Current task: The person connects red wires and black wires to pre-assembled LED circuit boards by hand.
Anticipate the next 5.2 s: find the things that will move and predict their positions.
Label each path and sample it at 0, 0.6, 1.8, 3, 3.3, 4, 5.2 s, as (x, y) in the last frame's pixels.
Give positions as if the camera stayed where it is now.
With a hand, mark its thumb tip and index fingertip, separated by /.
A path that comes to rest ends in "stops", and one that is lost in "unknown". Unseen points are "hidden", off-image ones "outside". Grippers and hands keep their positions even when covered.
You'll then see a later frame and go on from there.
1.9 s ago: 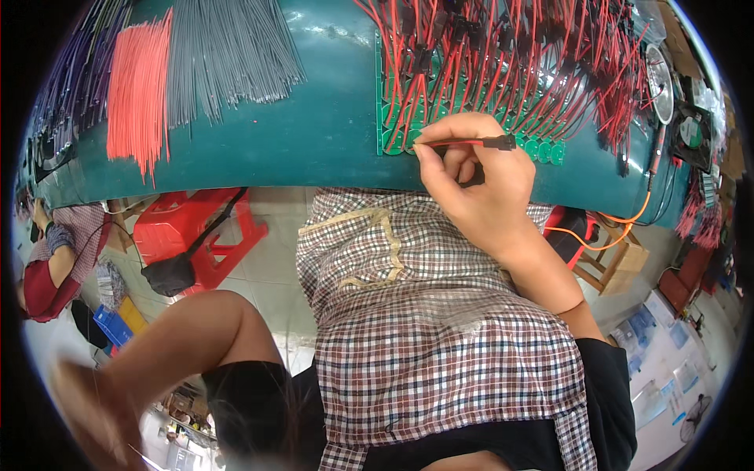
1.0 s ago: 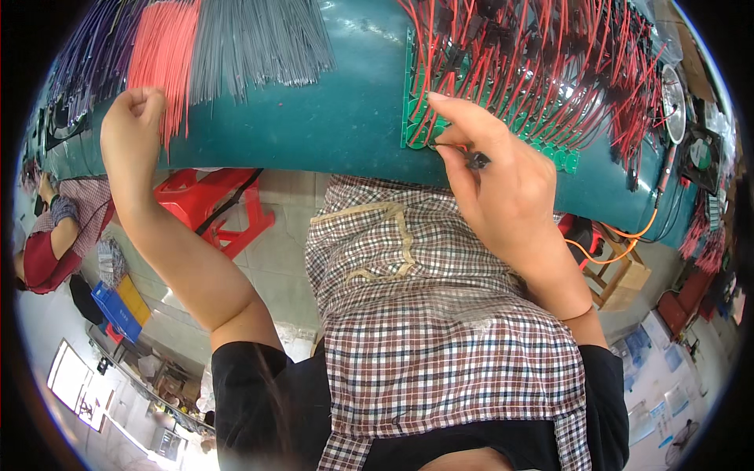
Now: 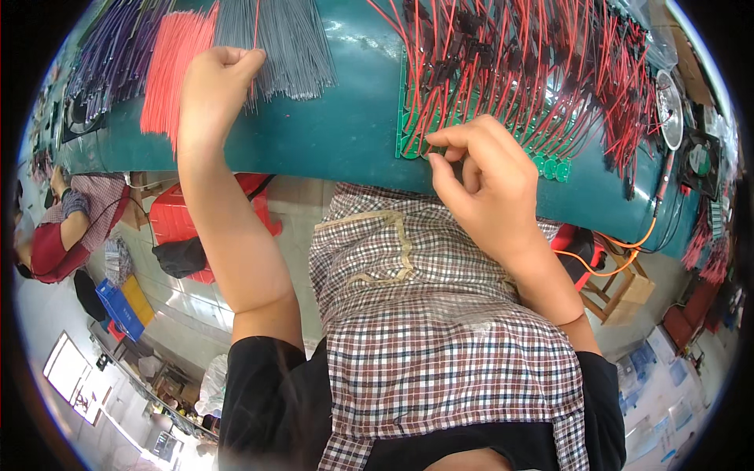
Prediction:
red-black lead with black plug: hidden hidden hidden (626, 164) (572, 193) (504, 170) (492, 173)
single red wire: (257, 29) (274, 112) (312, 195) (360, 75) (441, 85) hidden hidden
single black wire: hidden (289, 102) (335, 245) (389, 78) hidden hidden hidden
left hand: (262, 53)/(251, 65) (314, 116)/(309, 112) (398, 174)/(397, 164) (417, 165)/(414, 150) (413, 161)/(411, 147) (174, 100)/(164, 104) (255, 57)/(245, 66)
right hand: (441, 158)/(442, 143) (635, 141)/(638, 140) (637, 135)/(642, 132) (600, 160)/(604, 156) (531, 174)/(543, 170) (459, 160)/(468, 159) (453, 164)/(461, 156)

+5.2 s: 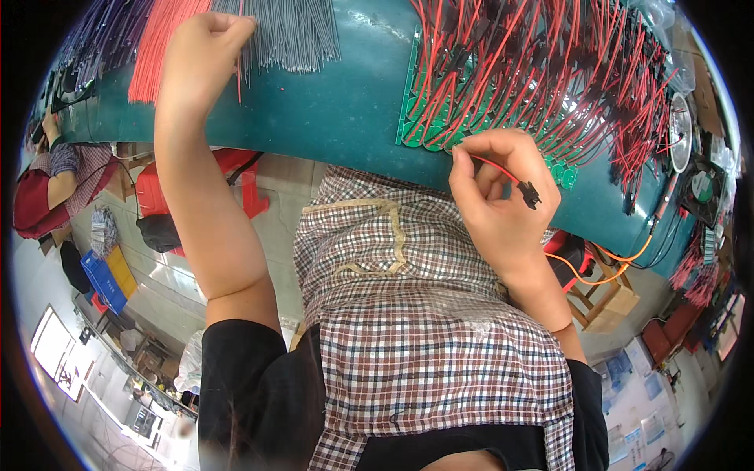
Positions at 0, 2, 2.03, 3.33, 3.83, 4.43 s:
red-black lead with black plug: (501, 170) (488, 145) (492, 139) hidden hidden hidden
single red wire: (240, 49) (274, 140) (274, 139) (334, 195) (330, 188) (323, 151)
single black wire: hidden (277, 134) (277, 133) (339, 187) (335, 167) (330, 126)
left hand: (256, 22)/(245, 32) (351, 123)/(348, 113) (352, 122)/(349, 113) (437, 161)/(430, 153) (438, 158)/(429, 152) (432, 154)/(421, 126)
right hand: (459, 155)/(470, 147) (456, 148)/(485, 117) (457, 148)/(489, 116) (628, 159)/(635, 151) (617, 158)/(621, 157) (611, 151)/(616, 155)

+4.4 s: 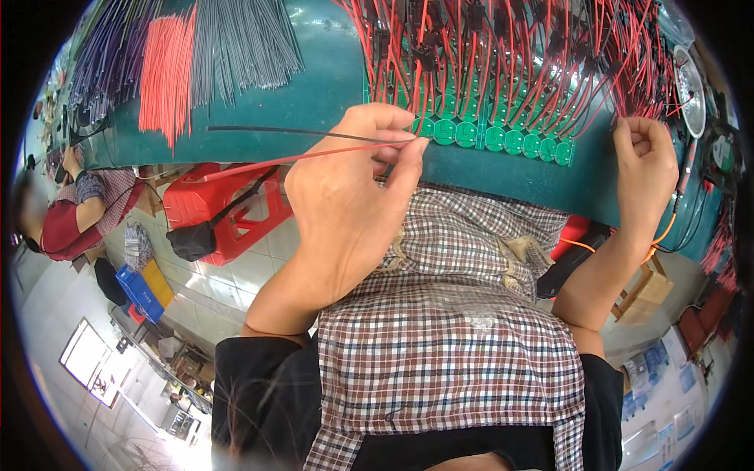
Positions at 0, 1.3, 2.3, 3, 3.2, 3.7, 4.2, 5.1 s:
red-black lead with black plug: hidden (513, 142) (521, 146) (493, 148) (486, 113) hidden hidden hidden
single red wire: hidden hidden hidden (236, 44) (235, 43) (205, 79) (266, 175) (360, 223)
single black wire: hidden hidden hidden hidden hidden (200, 53) (273, 159) (352, 208)
left hand: (417, 145)/(400, 118) (357, 116)/(345, 93) (176, 93)/(168, 100) (244, 44)/(239, 57) (243, 45)/(241, 58) (241, 73)/(239, 69) (370, 147)/(366, 135) (434, 153)/(434, 147)
right hand: (621, 122)/(628, 126) (470, 141)/(481, 132) (471, 137)/(484, 131) (464, 143)/(469, 127) (459, 138)/(482, 111) (455, 144)/(463, 137) (639, 110)/(651, 121) (661, 126)/(673, 123)

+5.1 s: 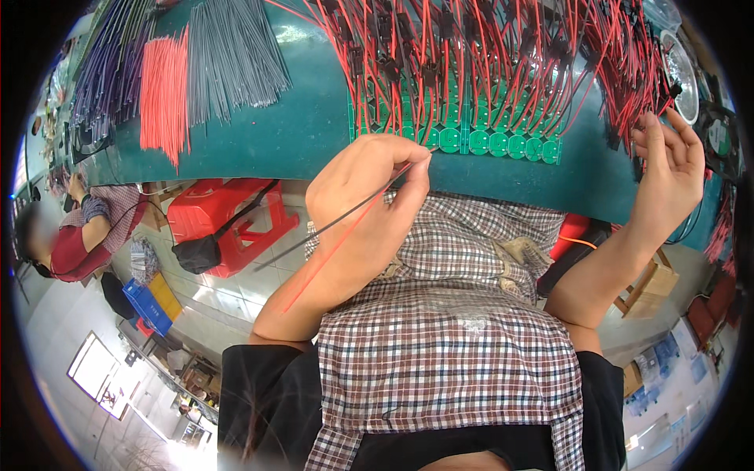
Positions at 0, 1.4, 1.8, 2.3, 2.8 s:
red-black lead with black plug: (662, 107) (675, 128) (634, 130) (518, 156) (506, 142)
single red wire: (348, 233) (349, 200) (385, 68) (442, 71) hidden
single black wire: (339, 219) (346, 155) (367, 71) hidden hidden
left hand: (417, 161)/(416, 156) (422, 155)/(415, 140) (428, 150)/(421, 141) (426, 145)/(422, 129) (428, 139)/(420, 138)
right hand: (650, 116)/(663, 111) (653, 125)/(656, 121) (607, 125)/(610, 124) (483, 150)/(490, 143) (466, 143)/(475, 134)

